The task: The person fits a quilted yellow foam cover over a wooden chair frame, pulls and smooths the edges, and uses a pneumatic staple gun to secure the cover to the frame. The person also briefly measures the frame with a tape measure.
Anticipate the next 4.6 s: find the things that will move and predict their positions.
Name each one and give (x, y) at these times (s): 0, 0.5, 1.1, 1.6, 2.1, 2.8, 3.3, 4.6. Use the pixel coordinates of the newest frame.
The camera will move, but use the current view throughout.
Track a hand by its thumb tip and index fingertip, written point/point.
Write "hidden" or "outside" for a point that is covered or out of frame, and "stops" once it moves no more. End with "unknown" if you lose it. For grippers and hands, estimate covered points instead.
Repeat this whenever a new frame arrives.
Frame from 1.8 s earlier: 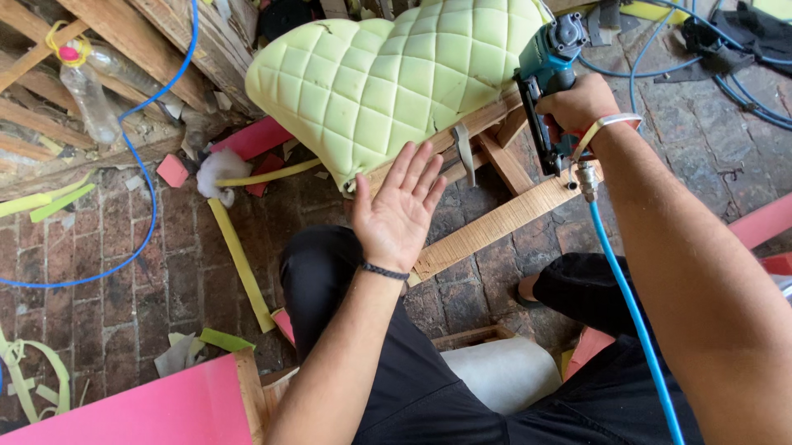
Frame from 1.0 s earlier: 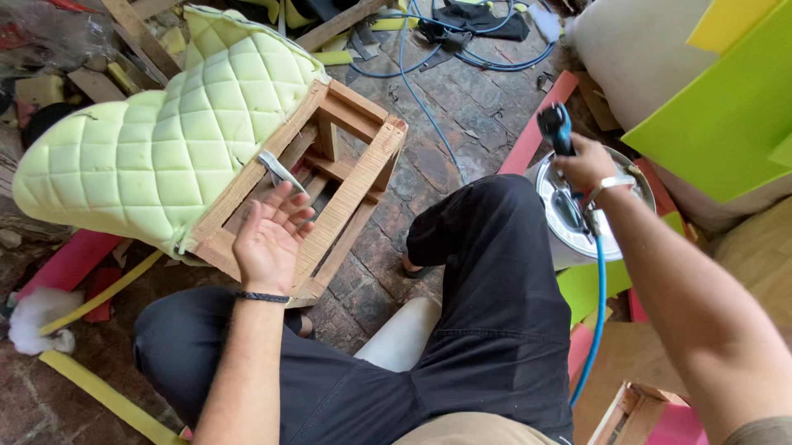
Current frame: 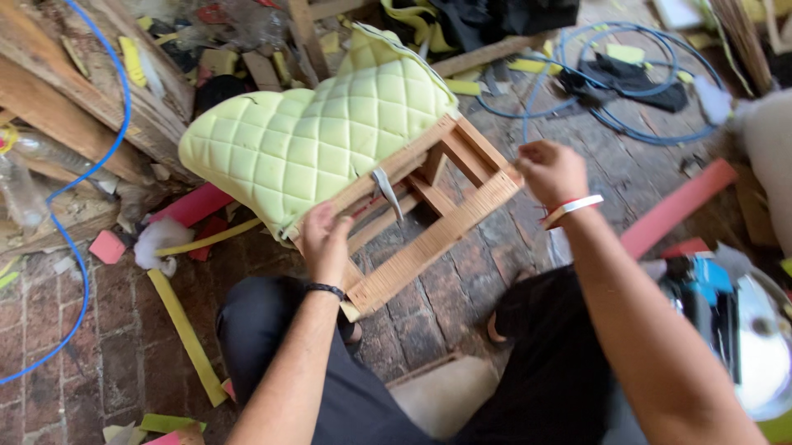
wooden chair frame: (415, 210) (409, 223) (443, 198) (476, 222) (484, 223) stops
quilted yellow foam cover: (322, 138) (326, 131) (368, 78) (394, 127) (393, 115) (379, 132) (400, 124) (396, 126)
left hand: (345, 221)/(326, 205) (285, 224)/(294, 240) (311, 209)/(321, 221) (351, 191)/(336, 172) (401, 211)/(356, 167) (470, 127)/(463, 122) (481, 157)/(477, 150) (519, 137)/(514, 134)
right hand: (521, 158)/(528, 147) (447, 147)/(453, 161) (462, 167)/(480, 155) (387, 274)/(413, 239) (412, 248)/(419, 237) (506, 91)/(509, 82) (527, 134)/(532, 121) (530, 142)/(533, 136)

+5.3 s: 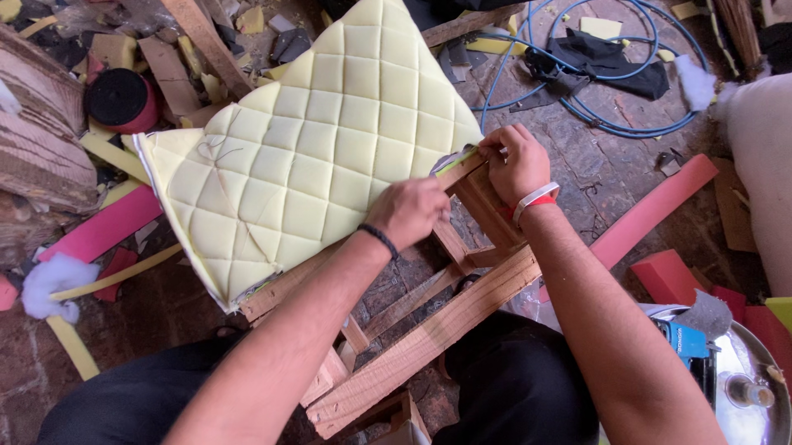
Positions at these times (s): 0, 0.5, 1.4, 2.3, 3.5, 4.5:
blue pneumatic staple gun: (691, 356) (691, 356) (691, 356) (691, 356) (691, 356) (648, 224)
left hand: (447, 209)/(441, 217) (386, 218)/(377, 159) (368, 227)/(367, 221) (461, 146)/(453, 141) (462, 151)/(467, 139) (455, 155)/(448, 154)
right hand: (486, 150)/(488, 144) (423, 193)/(413, 179) (451, 174)/(450, 154) (492, 151)/(488, 124) (492, 145)/(493, 135) (618, 229)/(630, 234)

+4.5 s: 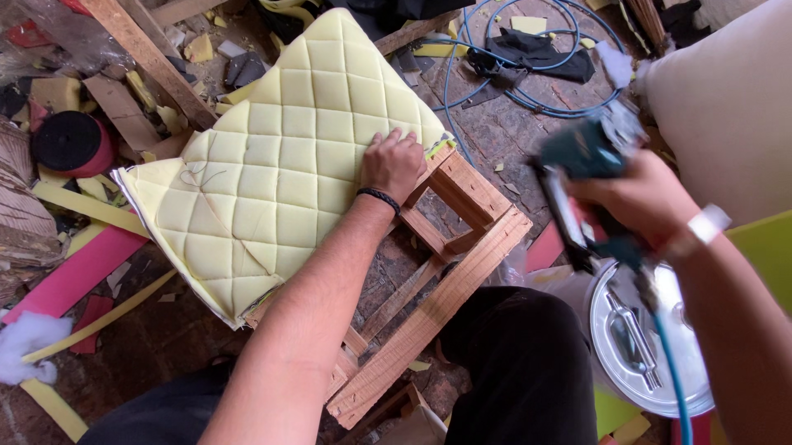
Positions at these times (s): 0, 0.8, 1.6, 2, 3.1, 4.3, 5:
blue pneumatic staple gun: (594, 185) (477, 124) (468, 134) (435, 179) (421, 194) (355, 250) (301, 300)
left hand: (421, 153)/(415, 153) (426, 161)/(423, 159) (373, 200)/(381, 191) (377, 205)/(383, 191) (315, 235)/(309, 230) (265, 266)/(264, 263) (293, 269)/(291, 267)
right hand: (572, 195)/(582, 198) (465, 131)/(474, 137) (458, 136)/(469, 143) (433, 181)/(441, 183) (409, 194)/(423, 196) (358, 234)/(365, 237) (316, 283)/(326, 286)

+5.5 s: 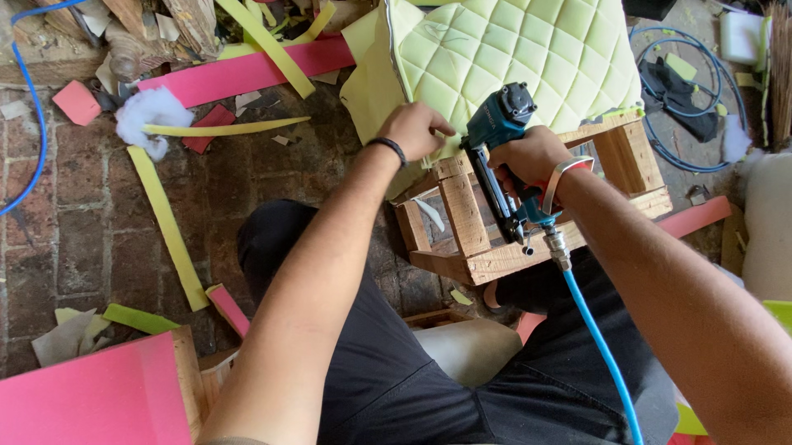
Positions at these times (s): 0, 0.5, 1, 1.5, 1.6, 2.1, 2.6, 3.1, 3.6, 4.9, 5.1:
blue pneumatic staple gun: (506, 161) (509, 163) (510, 166) (499, 168) (490, 167) (484, 167) (488, 173) (476, 168) (478, 160) (626, 202) (633, 202)
left hand: (447, 145)/(453, 139) (434, 157)/(440, 153) (420, 149)/(437, 154) (421, 148)/(436, 154) (426, 148)/(432, 153) (433, 152)/(434, 147) (439, 137)/(442, 138) (441, 134)/(438, 135) (433, 131)/(440, 127) (531, 141)/(526, 127) (538, 126)/(527, 126)
right hand: (491, 163)/(498, 169) (493, 163)/(499, 170) (491, 166)/(498, 170) (483, 167)/(489, 172) (476, 170)/(482, 174) (470, 173)/(477, 179) (477, 181)/(484, 187) (471, 178)/(488, 185) (479, 173)/(490, 180) (613, 187)/(604, 192) (617, 188)/(607, 193)

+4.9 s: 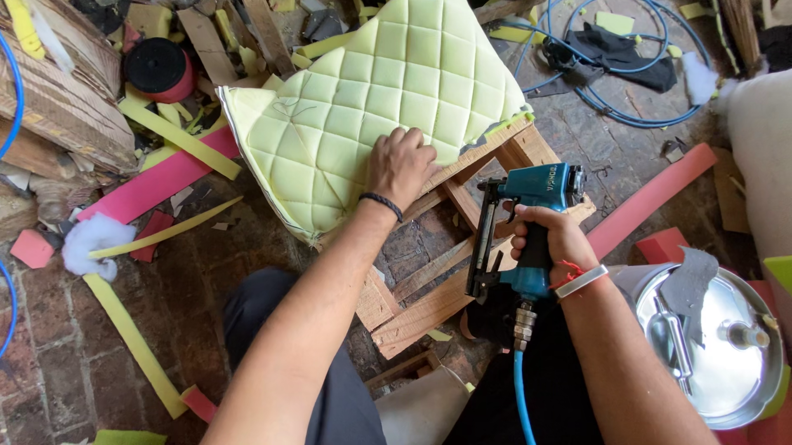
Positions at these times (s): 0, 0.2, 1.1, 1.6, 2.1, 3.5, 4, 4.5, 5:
blue pneumatic staple gun: (527, 225) (533, 224) (474, 185) (494, 180) (698, 285) (680, 327) stops
wooden chair frame: (452, 247) (452, 247) (452, 247) (452, 247) (452, 247) (452, 247) (450, 224) (427, 245) (422, 241)
quilted yellow foam cover: (371, 117) (370, 115) (370, 113) (368, 107) (369, 106) (369, 106) (369, 106) (373, 115) (339, 94)
left hand: (436, 172)/(427, 160) (435, 157)/(424, 160) (428, 161)/(428, 151) (413, 154)/(422, 140) (421, 179)/(415, 134) (364, 207)/(370, 174) (399, 226)/(391, 171) (262, 182)/(241, 166) (201, 199)/(225, 181)
right hand: (520, 206)/(515, 211) (523, 207)/(517, 213) (460, 187)/(470, 195) (477, 178)/(491, 186) (675, 273)/(681, 271) (394, 219)/(397, 201) (475, 147)/(498, 125) (495, 152)/(509, 156) (485, 129)/(508, 129)

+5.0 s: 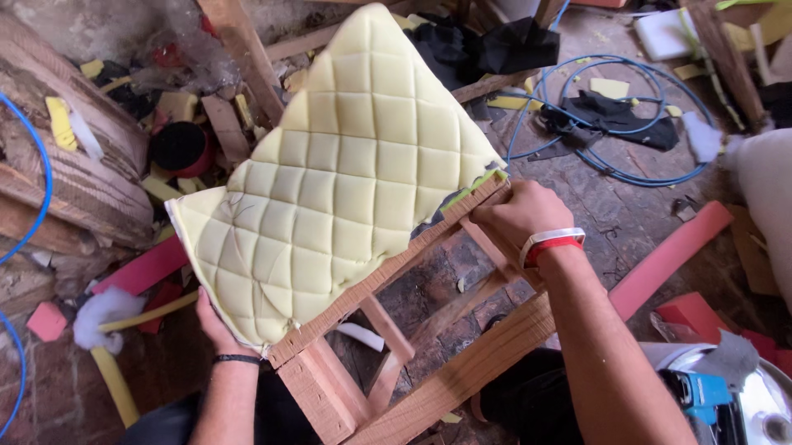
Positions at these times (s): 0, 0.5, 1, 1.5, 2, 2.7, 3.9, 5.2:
wooden chair frame: (421, 321) (435, 301) (417, 333) (404, 352) (394, 369) (393, 365) (381, 368) (392, 362)
quilted yellow foam cover: (334, 185) (329, 186) (284, 230) (290, 239) (290, 225) (301, 233) (314, 226) (300, 228)
left hand: (202, 284)/(228, 261) (244, 278)/(251, 272) (158, 285)/(199, 259) (171, 299)/(192, 282) (157, 284)/(167, 264) (164, 280)/(175, 263) (181, 271)/(153, 273) (451, 236)/(443, 236)
right hand: (477, 215)/(501, 211) (414, 295)/(450, 235) outside/(292, 387) (440, 146)/(439, 163) (458, 168)/(458, 175) (472, 201)/(476, 183) (483, 217)/(483, 217) (469, 217)/(466, 215)

